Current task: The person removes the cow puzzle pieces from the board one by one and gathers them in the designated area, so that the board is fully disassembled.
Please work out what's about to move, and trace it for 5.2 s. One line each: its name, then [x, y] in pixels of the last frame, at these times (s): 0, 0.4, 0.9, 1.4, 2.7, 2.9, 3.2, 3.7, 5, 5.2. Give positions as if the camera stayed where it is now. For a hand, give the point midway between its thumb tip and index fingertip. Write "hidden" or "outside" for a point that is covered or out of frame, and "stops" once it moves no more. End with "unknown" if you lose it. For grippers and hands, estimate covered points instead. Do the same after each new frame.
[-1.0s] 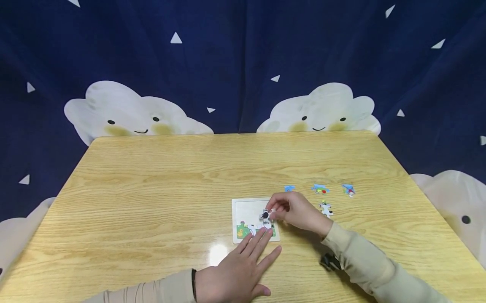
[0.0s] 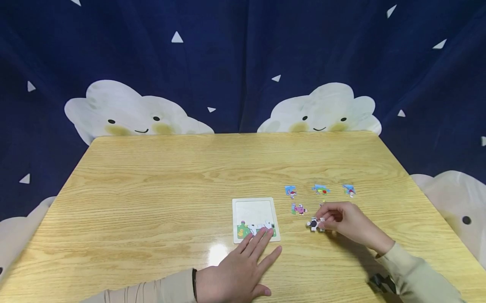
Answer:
white puzzle piece with large black cow spot: [316, 224] [340, 216] [354, 209] stops
green and yellow corner puzzle piece: [243, 231] [243, 231] [243, 231] [243, 231] [243, 231] [243, 231] [243, 231] [243, 231] [246, 224] [256, 220]
right hand: [320, 222] [343, 214] [356, 208] [355, 208] [295, 220] [277, 220] [254, 219] [244, 221] [245, 222] [255, 217]

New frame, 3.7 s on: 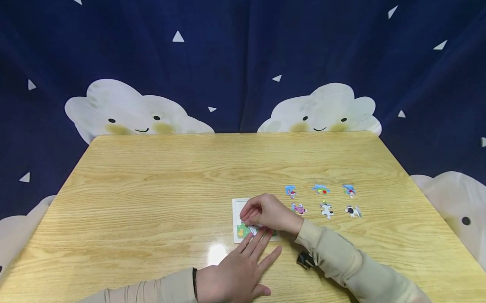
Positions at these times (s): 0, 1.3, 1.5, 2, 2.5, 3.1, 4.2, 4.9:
green and yellow corner puzzle piece: [243, 231] [246, 224] [257, 220] [296, 222] [301, 229] [302, 232] hidden hidden
right hand: [245, 221] [246, 222] [256, 216] [296, 218] [302, 225] [300, 223] [254, 224] [256, 228]

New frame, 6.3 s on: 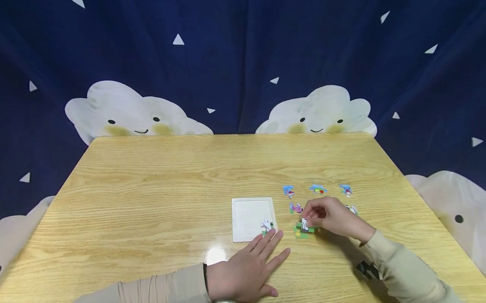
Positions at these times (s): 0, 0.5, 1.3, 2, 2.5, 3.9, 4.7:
puzzle edge piece with cow front legs and grass: [306, 226] [329, 230] stops
corner puzzle piece with cow hind legs and grass: [267, 227] [267, 227] [267, 227] [267, 227] [267, 227] [280, 220] [350, 231]
right hand: [307, 222] [328, 227] [323, 226] [272, 219] [268, 218] [280, 213] [347, 222]

